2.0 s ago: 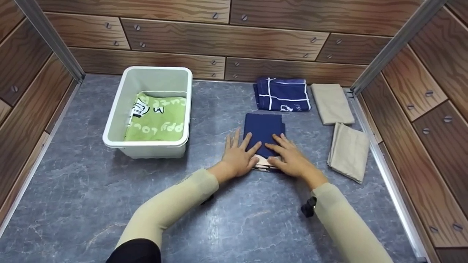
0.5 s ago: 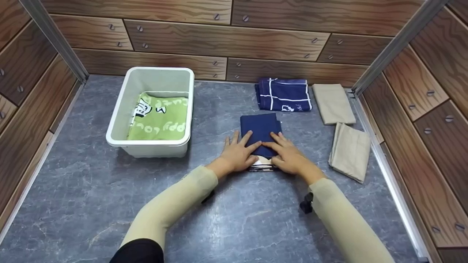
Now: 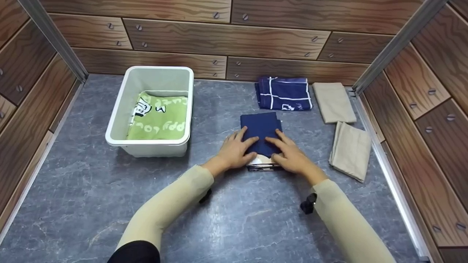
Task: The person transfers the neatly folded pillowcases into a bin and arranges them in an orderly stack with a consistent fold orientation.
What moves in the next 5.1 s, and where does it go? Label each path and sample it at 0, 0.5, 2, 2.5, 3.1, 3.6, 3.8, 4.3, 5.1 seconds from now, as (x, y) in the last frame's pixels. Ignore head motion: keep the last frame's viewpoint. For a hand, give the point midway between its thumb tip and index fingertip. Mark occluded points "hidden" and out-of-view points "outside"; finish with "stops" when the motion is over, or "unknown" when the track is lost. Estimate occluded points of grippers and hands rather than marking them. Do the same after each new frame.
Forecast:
left hand: (263, 148) (251, 129) (253, 128) (255, 134) (255, 137) (256, 137) (257, 144) stops
right hand: (275, 150) (289, 135) (289, 132) (285, 138) (282, 145) (281, 146) (281, 146) (281, 147) (279, 140)

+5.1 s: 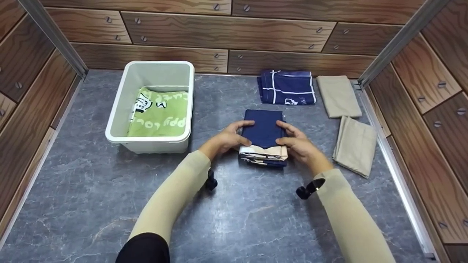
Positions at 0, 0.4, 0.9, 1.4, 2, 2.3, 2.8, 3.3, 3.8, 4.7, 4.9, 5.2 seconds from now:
folded navy pillowcase with cream print: (263, 136) (264, 136) (263, 136) (263, 133) (263, 132) (263, 129) (263, 127) (260, 123) (258, 120) (253, 117) (252, 115) (247, 110)
left hand: (259, 138) (258, 138) (258, 137) (258, 137) (257, 135) (257, 133) (256, 131) (253, 127) (251, 124) (246, 121) (245, 120) (240, 115)
right hand: (282, 136) (280, 136) (282, 137) (282, 136) (285, 134) (284, 133) (284, 130) (281, 126) (280, 123) (276, 121) (275, 119) (270, 115)

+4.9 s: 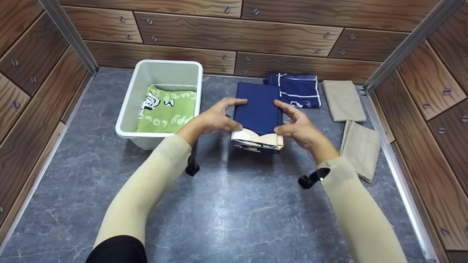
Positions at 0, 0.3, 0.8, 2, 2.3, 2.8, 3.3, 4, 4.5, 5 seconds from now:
folded navy pillowcase with cream print: (258, 116) (254, 111) (243, 105) (223, 99) (218, 97) (211, 96) (206, 95) (189, 94) (182, 96) (175, 97)
left hand: (251, 120) (247, 116) (235, 110) (216, 104) (211, 103) (206, 102) (200, 101) (183, 100) (177, 102) (171, 103)
right hand: (281, 121) (276, 117) (266, 110) (248, 103) (243, 102) (236, 101) (229, 99) (212, 98) (206, 100) (198, 101)

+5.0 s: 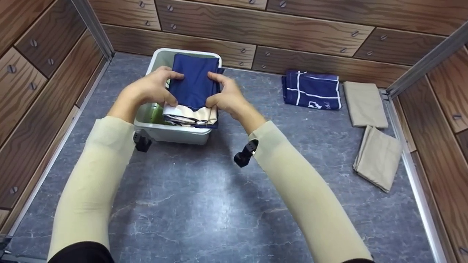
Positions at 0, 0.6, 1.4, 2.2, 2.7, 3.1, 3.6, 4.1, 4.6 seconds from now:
folded navy pillowcase with cream print: (193, 90) (189, 89) (184, 90) (183, 90) (183, 91) stops
right hand: (216, 95) (212, 94) (205, 94) stops

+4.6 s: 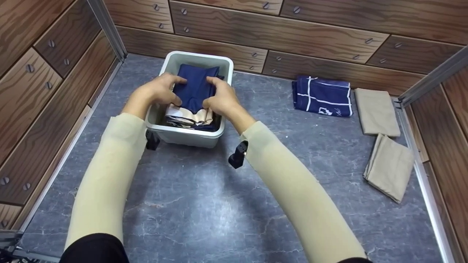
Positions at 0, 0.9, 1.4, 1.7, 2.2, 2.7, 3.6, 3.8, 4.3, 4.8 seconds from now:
folded navy pillowcase with cream print: (193, 96) (194, 109) stops
left hand: (193, 96) (195, 95) (217, 88) (243, 90) (283, 104) (301, 113) (311, 122) (312, 121) (311, 123) (306, 130)
right hand: (214, 97) (212, 95) (243, 93) (278, 95) (310, 106) (319, 113) (321, 118) (324, 117) (324, 122) (321, 128)

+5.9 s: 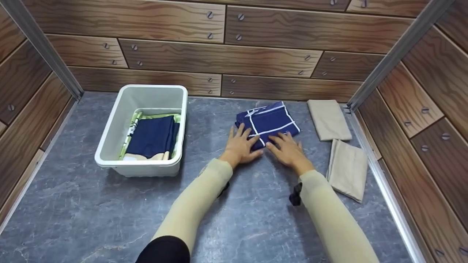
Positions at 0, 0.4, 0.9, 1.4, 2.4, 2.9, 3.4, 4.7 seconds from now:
folded navy pillowcase with white grid lines: (268, 125) (264, 130) (264, 131) (258, 136) (255, 139) (254, 143) (254, 143) (255, 137)
left hand: (268, 147) (268, 155) (259, 148) (260, 156) (259, 158) (256, 153) (259, 163) (257, 153)
right hand: (275, 143) (275, 148) (264, 152) (268, 154) (266, 155) (267, 155) (271, 153) (274, 159)

